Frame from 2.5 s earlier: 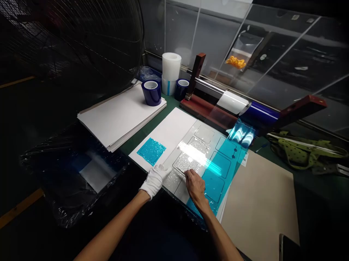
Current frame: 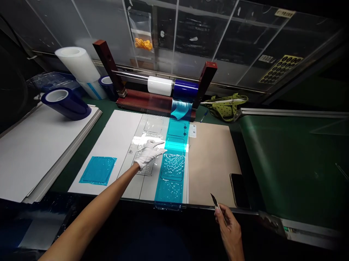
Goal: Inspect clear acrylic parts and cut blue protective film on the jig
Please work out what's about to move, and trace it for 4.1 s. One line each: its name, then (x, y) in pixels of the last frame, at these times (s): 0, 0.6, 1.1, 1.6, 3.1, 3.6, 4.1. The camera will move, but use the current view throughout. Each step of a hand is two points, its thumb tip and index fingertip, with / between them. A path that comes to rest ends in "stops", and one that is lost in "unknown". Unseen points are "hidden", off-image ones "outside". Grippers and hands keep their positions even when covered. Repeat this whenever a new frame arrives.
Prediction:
utility knife: (216, 204) (158, 152) (159, 151) (174, 166) (184, 178) (188, 182) (193, 184)
left hand: (163, 149)/(160, 143) (128, 160)/(136, 153) (132, 161)/(132, 154) (130, 164)/(129, 158) (169, 126)/(167, 128) unknown
right hand: (217, 208)/(214, 206) (150, 149)/(150, 153) (152, 148)/(152, 152) (167, 162)/(167, 164) (184, 178)/(183, 182) (188, 183)/(186, 188) (187, 177)/(185, 177)

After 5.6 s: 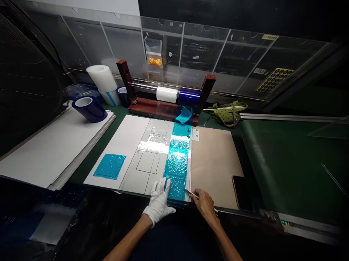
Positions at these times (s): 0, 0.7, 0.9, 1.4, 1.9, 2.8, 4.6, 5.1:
utility knife: (196, 197) (186, 199) (175, 194) (166, 183) (180, 173) (191, 152) (175, 173) (169, 175)
acrylic panel covered in blue film: (176, 188) (169, 189) (154, 187) (108, 166) (110, 166) (110, 166) (110, 166) hidden
acrylic panel covered in blue film: (177, 167) (177, 167) (177, 167) (177, 167) (177, 167) (177, 167) (113, 164) (108, 166)
left hand: (174, 211)/(169, 180) (157, 190)/(155, 173) (145, 180)/(147, 176) (103, 157)/(105, 159) (100, 154)/(92, 150) (168, 161)/(168, 154) (103, 158)/(105, 159) (101, 159)/(103, 161)
right hand: (194, 195)/(193, 197) (174, 197)/(179, 198) (162, 195)/(167, 192) (154, 183)/(160, 182) (176, 173)/(177, 173) (185, 150)/(184, 154) (164, 171)/(169, 171) (165, 166)/(165, 168)

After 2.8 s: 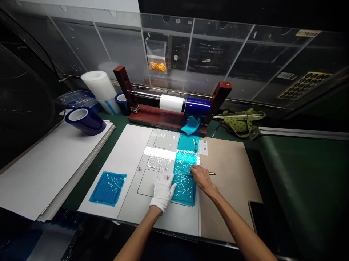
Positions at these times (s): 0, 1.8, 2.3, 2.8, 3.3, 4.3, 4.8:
utility knife: (201, 173) (184, 209) (176, 210) (174, 177) (173, 174) (227, 212) (227, 212)
acrylic panel covered in blue film: (184, 189) (111, 190) (106, 189) (104, 184) stops
left hand: (174, 184)/(174, 174) (99, 183)/(102, 183) (98, 182)/(100, 182) (151, 174)/(148, 157) (158, 163)/(166, 156) unknown
right hand: (193, 170)/(192, 174) (171, 206)/(175, 201) (172, 198)/(171, 197) (175, 177)/(175, 179) (172, 174)/(173, 178) (300, 233)/(292, 222) outside

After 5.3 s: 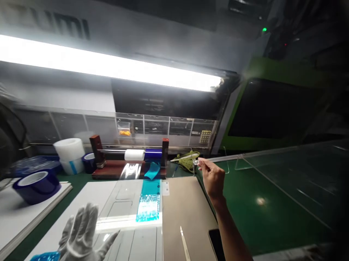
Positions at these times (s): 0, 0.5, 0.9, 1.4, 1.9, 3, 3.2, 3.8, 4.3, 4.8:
clear acrylic panel: (182, 164) (97, 102) (62, 113) (48, 121) (21, 122) (14, 123) (17, 119) (45, 99) (43, 103) (87, 197)
clear acrylic panel: (219, 165) (159, 107) (124, 109) (122, 111) (112, 113) (117, 122) (124, 118) (152, 101) (147, 105) (106, 196)
clear curved plastic sprue: (197, 162) (131, 107) (102, 115) (91, 121) (77, 125) (68, 129) (78, 125) (105, 103) (98, 107) (105, 193)
right hand: (202, 161)/(199, 161) (141, 113)/(142, 107) (120, 122)/(118, 114) (109, 128)/(100, 120) (174, 132)/(173, 112) (186, 152)/(164, 128) (195, 145)/(169, 124) (234, 135)/(189, 114) (223, 138)/(183, 115) (193, 211)/(174, 191)

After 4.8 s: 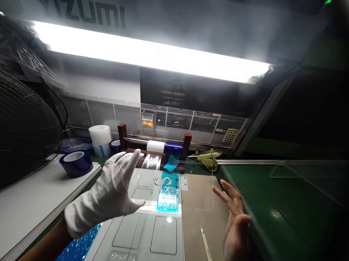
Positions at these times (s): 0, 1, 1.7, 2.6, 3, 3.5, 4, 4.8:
utility knife: (206, 244) (206, 244) (206, 244) (206, 244) (206, 244) (203, 235) (203, 244) outside
clear acrylic panel: (140, 183) (135, 207) (139, 200) (141, 250) (145, 210) (144, 228) (175, 260) outside
clear acrylic panel: (196, 190) (178, 202) (173, 201) (174, 222) (179, 201) (184, 203) stops
clear curved plastic sprue: (163, 182) (155, 201) (154, 203) (159, 245) (166, 204) hidden hidden hidden
left hand: (143, 193)/(138, 153) (133, 231)/(130, 168) (138, 225)/(147, 188) unknown
right hand: (251, 220)/(213, 190) (175, 243)/(180, 185) (177, 220)/(169, 176) (192, 246)/(182, 193) (179, 209)/(184, 183) (202, 228)/(204, 235) (205, 252)/outside outside

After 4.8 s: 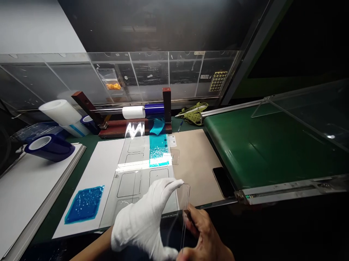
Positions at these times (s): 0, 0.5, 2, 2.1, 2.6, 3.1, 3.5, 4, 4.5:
utility knife: (189, 216) (222, 213) (205, 180) stops
clear acrylic panel: (174, 217) (169, 202) (126, 186) (127, 187) (130, 185) stops
clear acrylic panel: (173, 157) (173, 157) (173, 157) (173, 157) (173, 157) (168, 156) (156, 192) (160, 195) (164, 192)
clear curved plastic sprue: hidden hidden hidden hidden hidden hidden (155, 187) (175, 190) (179, 186)
left hand: (175, 259)/(181, 181) (176, 224)/(179, 170) (85, 237)/(120, 228) (88, 237)/(118, 229) (77, 240)/(115, 227) (86, 229)/(116, 218) (152, 227)/(133, 175) (166, 218)/(161, 170) (176, 211)/(168, 169)
right hand: outside/(177, 221) (207, 218)/(208, 211) (127, 189)/(124, 171) (126, 191)/(124, 173) (132, 182)/(134, 167) (159, 148)/(161, 152) (163, 180)/(162, 184) (178, 183)/(173, 190) (178, 180)/(176, 190)

